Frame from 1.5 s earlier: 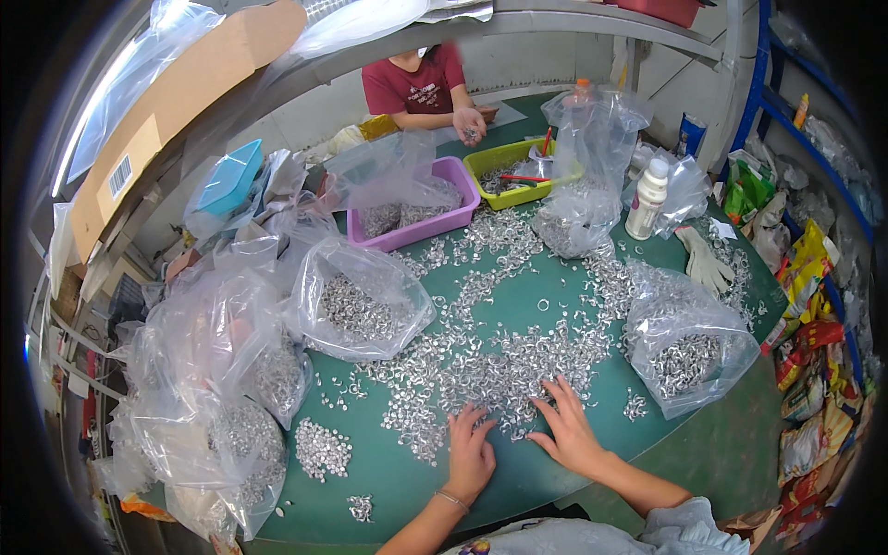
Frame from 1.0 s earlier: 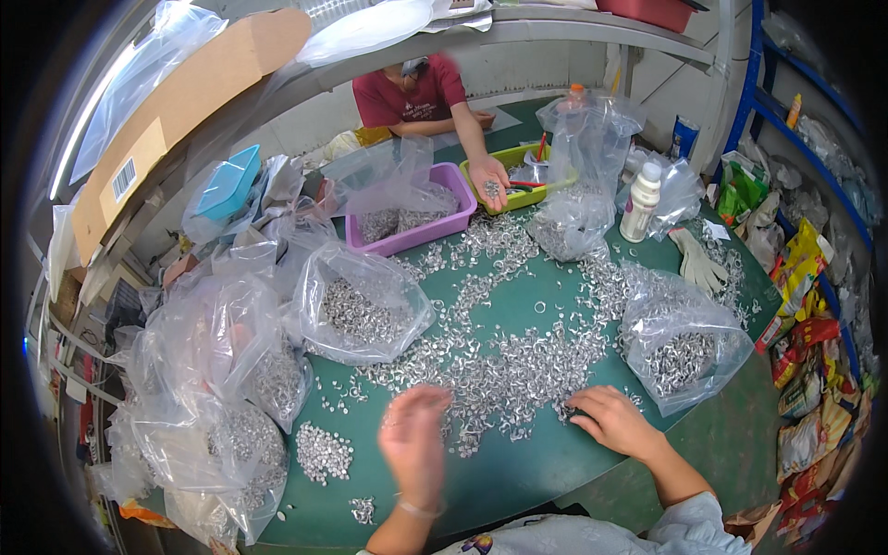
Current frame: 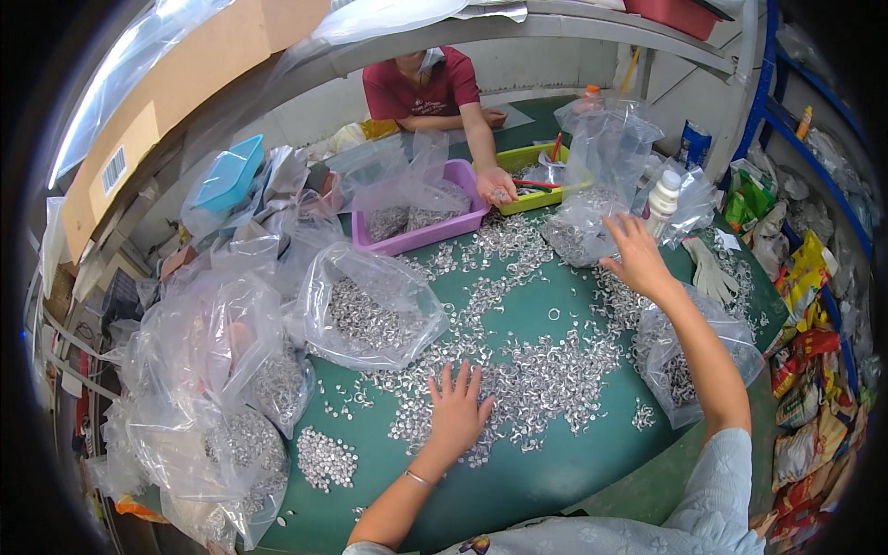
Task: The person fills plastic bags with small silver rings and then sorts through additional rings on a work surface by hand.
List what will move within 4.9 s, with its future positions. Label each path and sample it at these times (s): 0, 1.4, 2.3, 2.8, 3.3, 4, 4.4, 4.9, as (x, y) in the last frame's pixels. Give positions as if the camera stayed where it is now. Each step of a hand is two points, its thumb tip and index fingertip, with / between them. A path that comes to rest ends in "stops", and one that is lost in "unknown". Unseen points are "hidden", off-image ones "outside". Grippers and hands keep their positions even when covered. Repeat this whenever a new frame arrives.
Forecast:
clear plastic bag: hidden hidden hidden hidden hidden (753, 242) (694, 238) (538, 264)
left hand: (492, 400)/(476, 370) (484, 403)/(472, 373) (490, 402)/(477, 371) (491, 400)/(478, 369) (488, 399)/(475, 369) (482, 388)/(471, 361) (557, 349)/(533, 286) (525, 251)/(505, 206)
right hand: (606, 264)/(607, 218) (705, 144)/(716, 136) outside outside outside (796, 263)/(790, 269) (745, 224)/(736, 239) (519, 215)/(535, 232)

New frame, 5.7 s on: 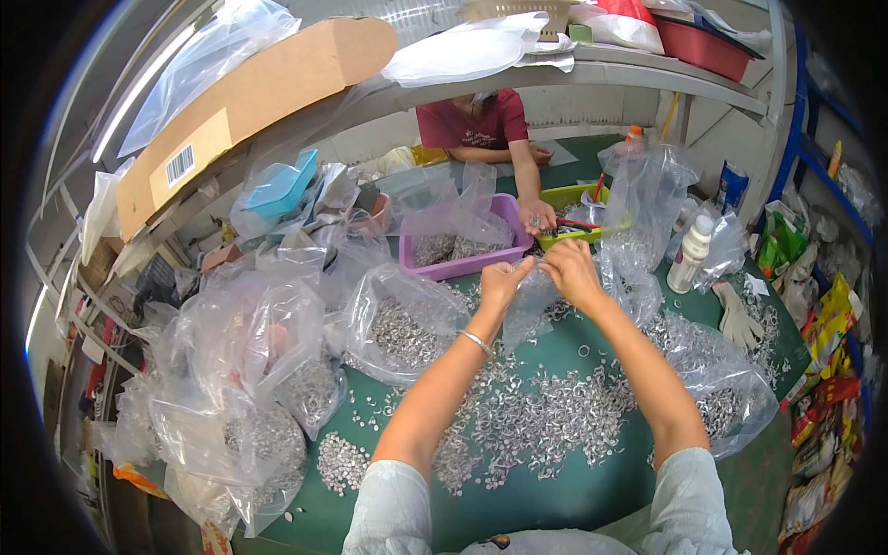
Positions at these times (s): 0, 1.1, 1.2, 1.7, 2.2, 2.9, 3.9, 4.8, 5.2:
clear plastic bag: (529, 302) (524, 295) (525, 291) (530, 295) (537, 289) (511, 280) (739, 238) (717, 270) (717, 270)
left hand: (530, 257)/(523, 275) (515, 248)/(513, 250) (514, 244)/(513, 249) (514, 241)/(510, 247) (518, 238)/(517, 246) (506, 221)/(504, 224) (543, 439)/(545, 427) (500, 484)/(507, 459) (479, 510)/(494, 485)
right hand: (545, 269)/(547, 265) (558, 280)/(552, 271) (560, 272)/(556, 263) (563, 263)/(561, 264) (570, 252)/(571, 252) (567, 268)/(565, 266) (757, 250)/(753, 258) (543, 464)/(542, 418) (543, 467)/(536, 451)

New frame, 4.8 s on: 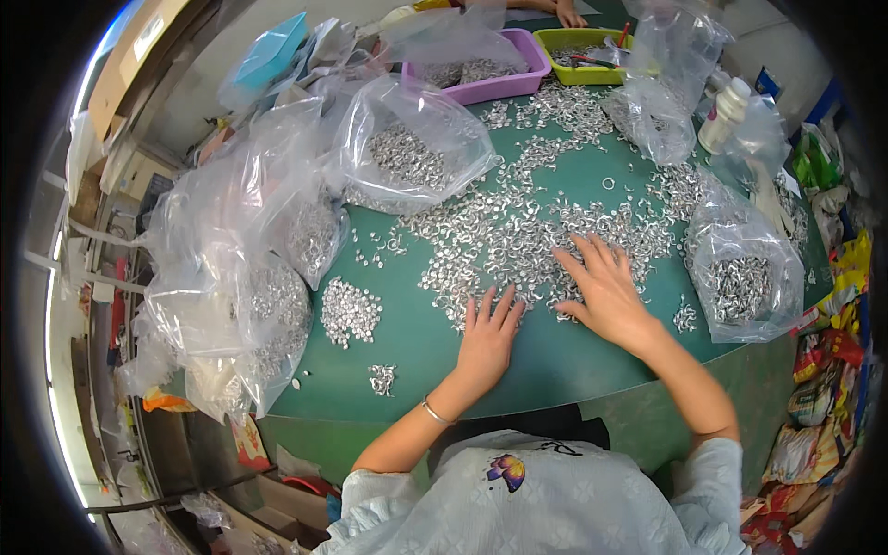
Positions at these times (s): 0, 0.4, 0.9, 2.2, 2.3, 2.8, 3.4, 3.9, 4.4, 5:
left hand: (512, 332)/(520, 302) (488, 361)/(505, 331) (490, 375)/(496, 346) (494, 348)/(489, 309) (495, 347)/(486, 309) (491, 342)/(482, 303) (464, 357)/(462, 334) (474, 357)/(475, 326) (477, 372)/(473, 345) (491, 399)/(502, 385)
right hand: (559, 308)/(559, 252) (558, 314)/(551, 294) (552, 328)/(551, 309) (821, 287)/(826, 287) (821, 262)/(821, 265) (800, 249)/(809, 234) (569, 331)/(564, 304) (524, 333)/(521, 317) (516, 368)/(514, 352) (526, 316)/(524, 299)

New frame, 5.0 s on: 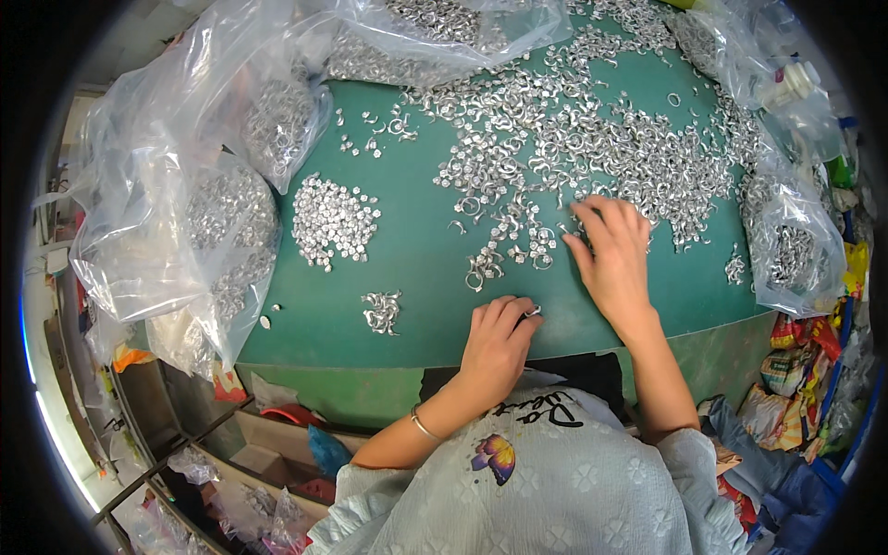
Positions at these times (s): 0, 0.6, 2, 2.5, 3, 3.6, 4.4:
left hand: (521, 335)/(540, 320) (509, 335)/(516, 315) (488, 304)/(486, 285) (524, 321)/(527, 302) (517, 293)/(535, 279) (502, 273)/(509, 246) (566, 270)/(587, 263)
right hand: (574, 233)/(577, 212) (529, 217)/(528, 204) (577, 219)/(569, 217) (522, 179)/(520, 163) (555, 198)/(554, 179) (564, 189)/(556, 182) (715, 245)/(708, 243)

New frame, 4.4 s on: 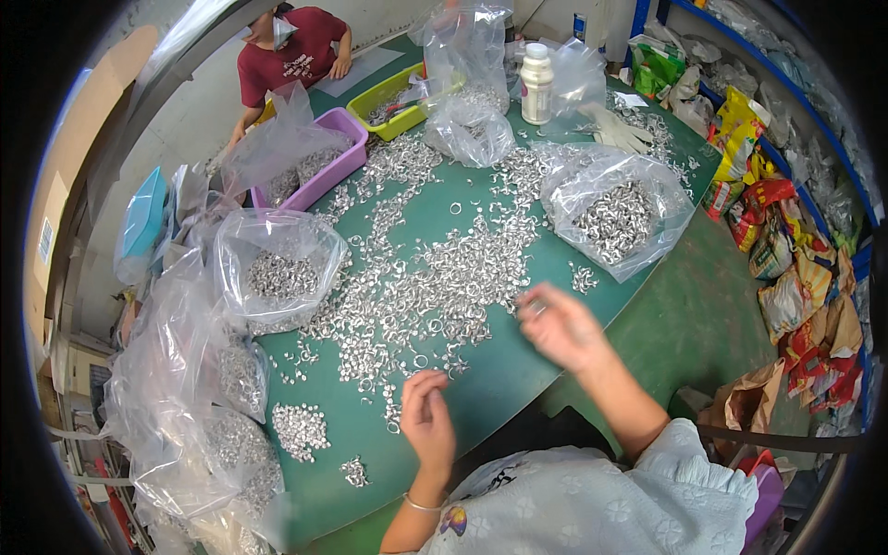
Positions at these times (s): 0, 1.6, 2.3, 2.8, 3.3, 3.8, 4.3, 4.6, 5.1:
left hand: (435, 390)/(443, 377) (414, 343)/(384, 319) (390, 339)/(391, 327) (399, 371)/(395, 346) (399, 376)/(392, 348) (395, 368)/(391, 346) (418, 402)/(389, 374) (449, 425)/(442, 386) (416, 419)/(407, 398)
right hand: (541, 284)/(534, 289) (454, 391)/(433, 364) (467, 327)/(461, 317) (479, 310)/(460, 299) (443, 338)/(446, 334) (443, 319)/(441, 315) (456, 319)/(438, 306) (464, 374)/(437, 358) (463, 381)/(443, 368)

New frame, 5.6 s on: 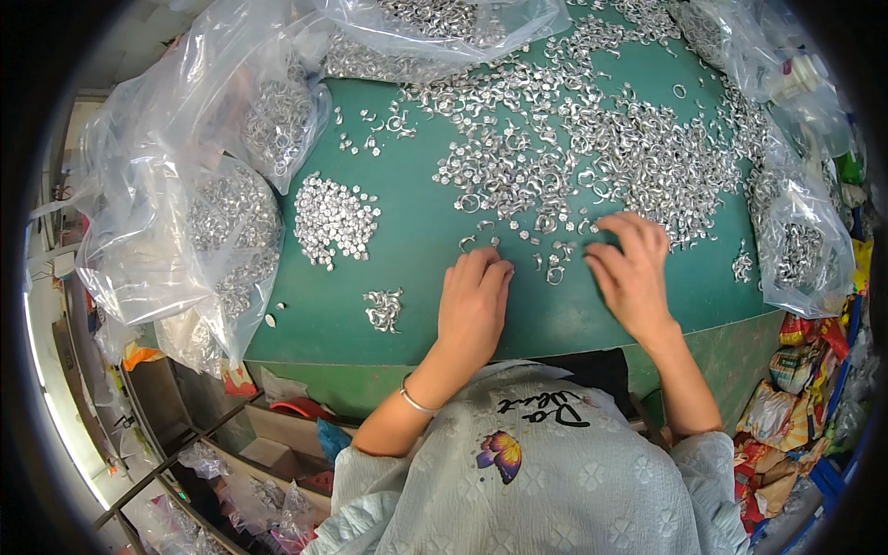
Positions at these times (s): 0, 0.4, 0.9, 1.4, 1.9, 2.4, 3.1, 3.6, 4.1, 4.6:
left hand: (509, 280)/(511, 262) (520, 291)/(524, 261) (477, 303)/(480, 284) (504, 284)/(510, 255) (512, 250)/(522, 231) (493, 268)/(489, 239) (471, 264)/(464, 243) (460, 297)/(455, 271) (454, 298)/(449, 277) (486, 303)/(480, 290)
right hand: (593, 261)/(591, 241) (599, 268)/(603, 254) (615, 275)/(615, 258) (580, 263)/(579, 235) (601, 241)/(605, 222) (534, 282)/(541, 275) (537, 266)/(537, 257) (536, 279)/(531, 267) (506, 297)/(498, 274) (539, 288)/(530, 266)

